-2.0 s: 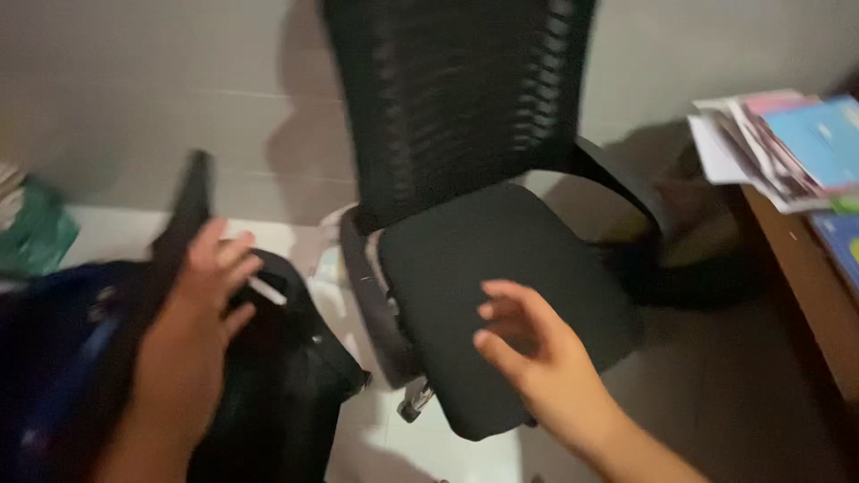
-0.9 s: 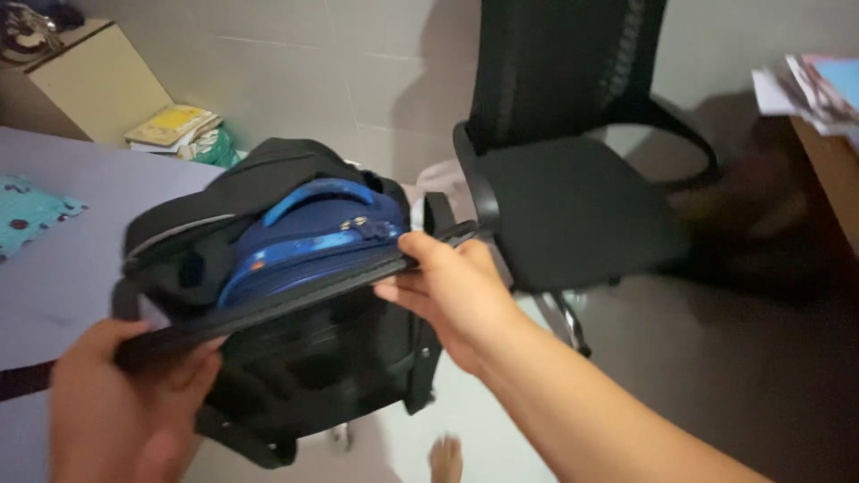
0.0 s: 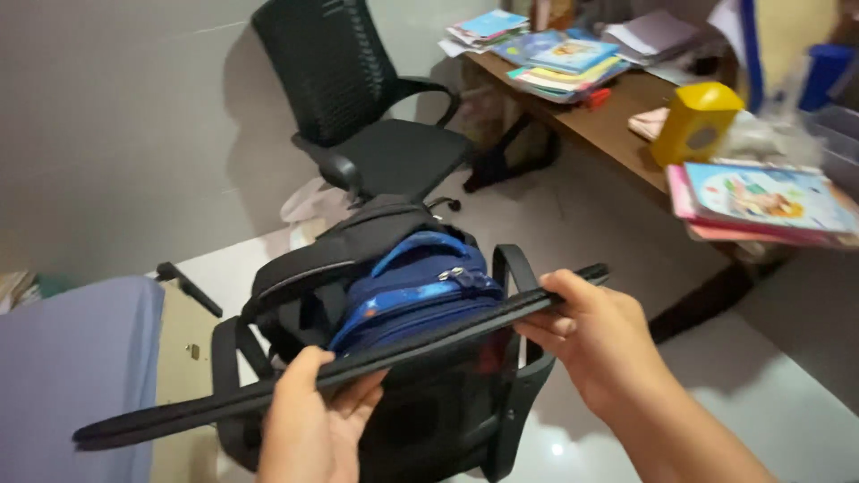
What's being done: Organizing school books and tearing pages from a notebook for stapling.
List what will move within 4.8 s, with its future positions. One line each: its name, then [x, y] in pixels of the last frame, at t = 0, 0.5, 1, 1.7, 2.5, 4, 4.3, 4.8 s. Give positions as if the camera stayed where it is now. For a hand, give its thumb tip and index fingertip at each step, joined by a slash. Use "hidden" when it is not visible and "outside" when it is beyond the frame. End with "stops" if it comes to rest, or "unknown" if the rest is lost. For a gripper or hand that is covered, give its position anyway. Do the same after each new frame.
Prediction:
black office chair loaded with backpacks: [389, 356] [451, 377] [347, 255] hidden hidden [490, 179] stops
white plastic bag of books: [315, 211] [315, 211] [315, 211] [315, 211] [354, 253] [393, 278] [408, 172] [394, 62]
left hand: [322, 350]/[340, 348] [437, 373]/[459, 371] [301, 272]/[317, 290] [209, 159]/[218, 165] [282, 199]/[287, 200] unknown
right hand: [550, 273]/[541, 287] [749, 379]/[740, 389] unknown

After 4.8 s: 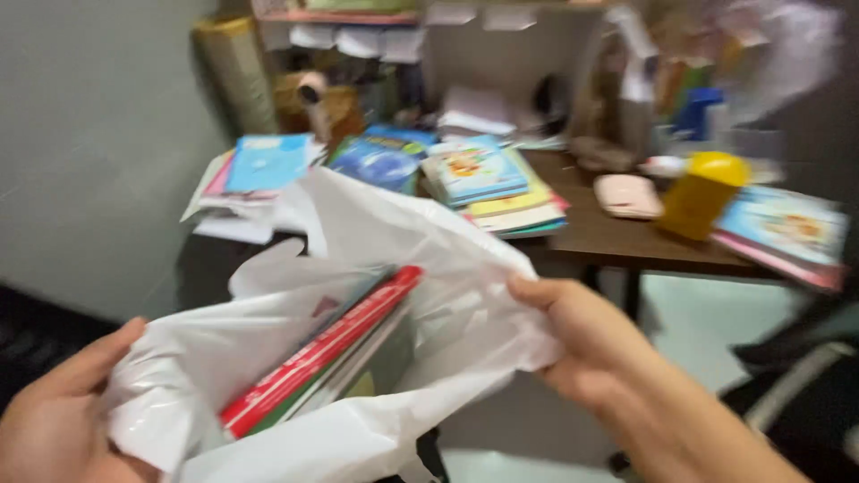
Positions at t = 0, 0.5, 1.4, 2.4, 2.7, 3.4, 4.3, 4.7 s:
white plastic bag of books: [342, 342] [246, 387] [194, 312] [194, 312] [194, 312] [232, 376] [208, 423] [201, 443]
blue Tin Hoc 8 textbooks: [380, 158] [380, 158] [368, 160] [365, 157] [347, 108] [264, 129] [155, 295] [259, 329]
left hand: [170, 299]/[232, 302] [78, 426]/[112, 422] [303, 184]/[302, 183] [346, 149]/[333, 149] [322, 108]/[314, 107] [196, 281]/[149, 303] [256, 339]/[260, 331] [284, 384]/[278, 379]
right hand: [523, 272]/[494, 278] [359, 278]/[362, 292] [369, 177]/[394, 173] [384, 191]/[406, 165] [369, 154]/[371, 167] [296, 153]/[303, 161] [230, 300]/[230, 302] [300, 318]/[296, 316]

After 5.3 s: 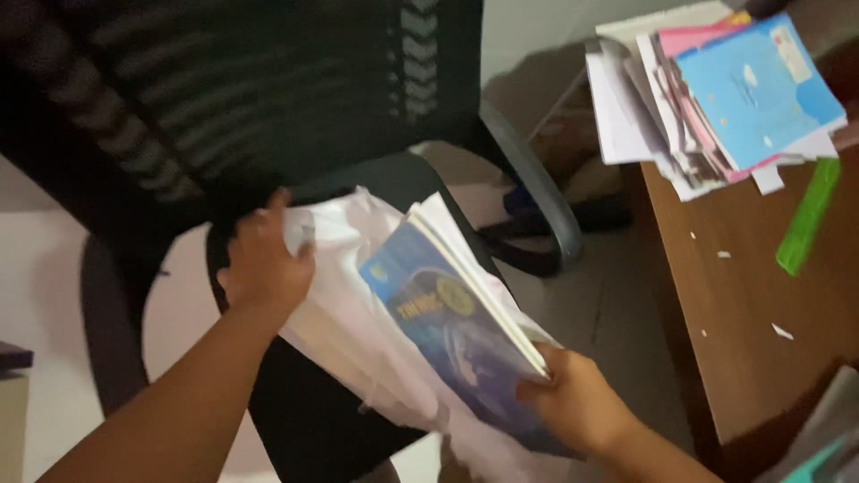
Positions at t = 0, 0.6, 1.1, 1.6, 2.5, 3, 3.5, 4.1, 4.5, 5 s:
white plastic bag of books: [369, 335] [357, 342] [402, 340] [397, 358] [286, 333] [68, 410] outside outside hidden hidden
blue Tin Hoc 8 textbooks: [456, 329] [450, 300] [449, 362] [435, 336] hidden hidden hidden hidden hidden hidden
left hand: [316, 253]/[286, 212] [321, 182]/[317, 180] [346, 177]/[351, 182] [313, 233]/[313, 221] [63, 110]/[113, 119] outside outside outside outside outside
right hand: [517, 391]/[513, 368] [504, 340]/[503, 321] [471, 373]/[476, 353] [474, 382]/[475, 338] unknown

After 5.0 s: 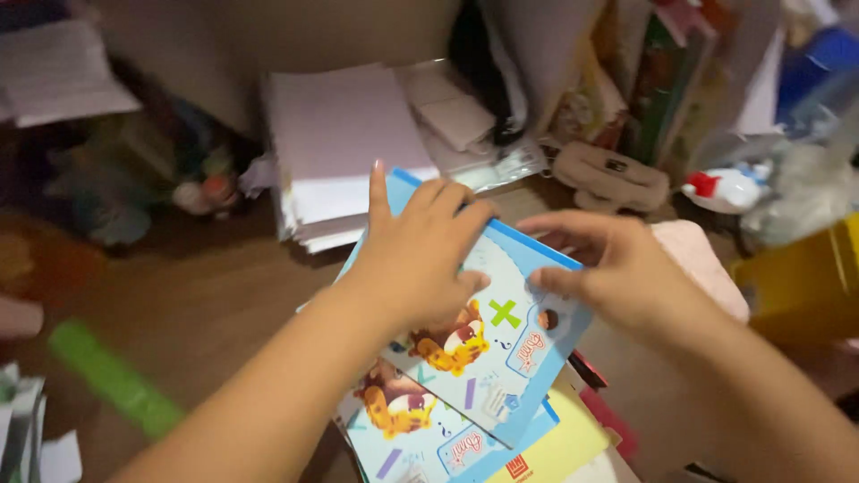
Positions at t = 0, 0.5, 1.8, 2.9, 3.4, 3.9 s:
light blue notebook with cartoon child cover: [470, 309] [506, 315] outside outside outside outside
left hand: [479, 285]/[504, 195] [438, 219]/[434, 241] outside outside outside outside
right hand: [532, 280]/[525, 238] [656, 369]/[594, 327] outside outside outside outside

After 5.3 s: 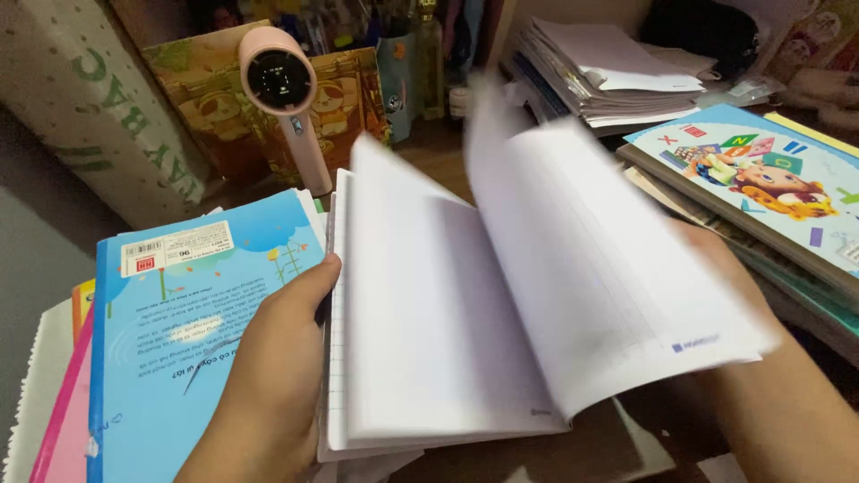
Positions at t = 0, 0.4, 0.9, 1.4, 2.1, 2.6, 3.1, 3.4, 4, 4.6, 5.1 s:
light blue notebook with cartoon child cover: [517, 309] [515, 307] [506, 310] [545, 293] [579, 290] [578, 288] [573, 286] [569, 286] [558, 291] [546, 297] [532, 304]
left hand: [329, 252]/[382, 263] [327, 245]/[374, 254] [350, 207]/[376, 234] [444, 203]/[480, 213] [485, 209]/[518, 205] [494, 204]/[530, 207] [471, 206]/[508, 210] [474, 199]/[511, 204] [436, 205]/[474, 199] [423, 199]/[462, 197] [400, 201]/[431, 206]
right hand: [644, 216]/[610, 207] [631, 213]/[597, 216] [663, 222]/[642, 249] [663, 271]/[650, 239] [689, 245]/[664, 214] [694, 241]/[668, 209] [736, 215]/[660, 247] [739, 218]/[662, 256] [745, 218]/[680, 244] [755, 218]/[669, 250] [754, 219]/[693, 228]

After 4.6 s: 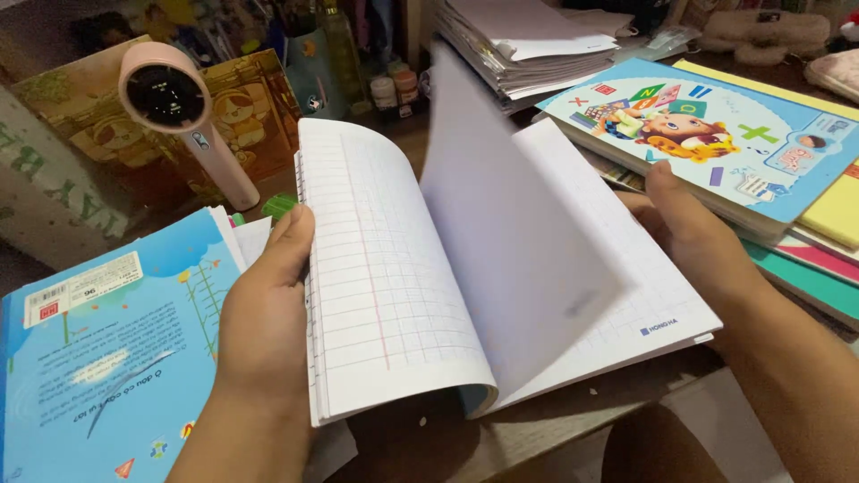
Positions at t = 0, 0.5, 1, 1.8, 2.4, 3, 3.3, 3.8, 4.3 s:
light blue notebook with cartoon child cover: [463, 282] [451, 291] [446, 300] [425, 297] [426, 302] [436, 299] [440, 305] [434, 301] [430, 301]
left hand: [299, 204]/[351, 195] [275, 210]/[327, 208] [248, 250]/[278, 264] [220, 267]/[257, 294] [261, 220]/[222, 219] [295, 161]/[258, 179] [323, 208]/[312, 194] [365, 209]/[365, 207] [362, 216]/[365, 221]
right hand: [659, 169]/[591, 213] [658, 170]/[611, 187] [615, 184]/[570, 196] [531, 150]/[498, 184] [551, 177]/[555, 191] [542, 179]/[544, 169] [524, 171]/[517, 148] [506, 146]/[516, 167] [516, 221]/[548, 252]

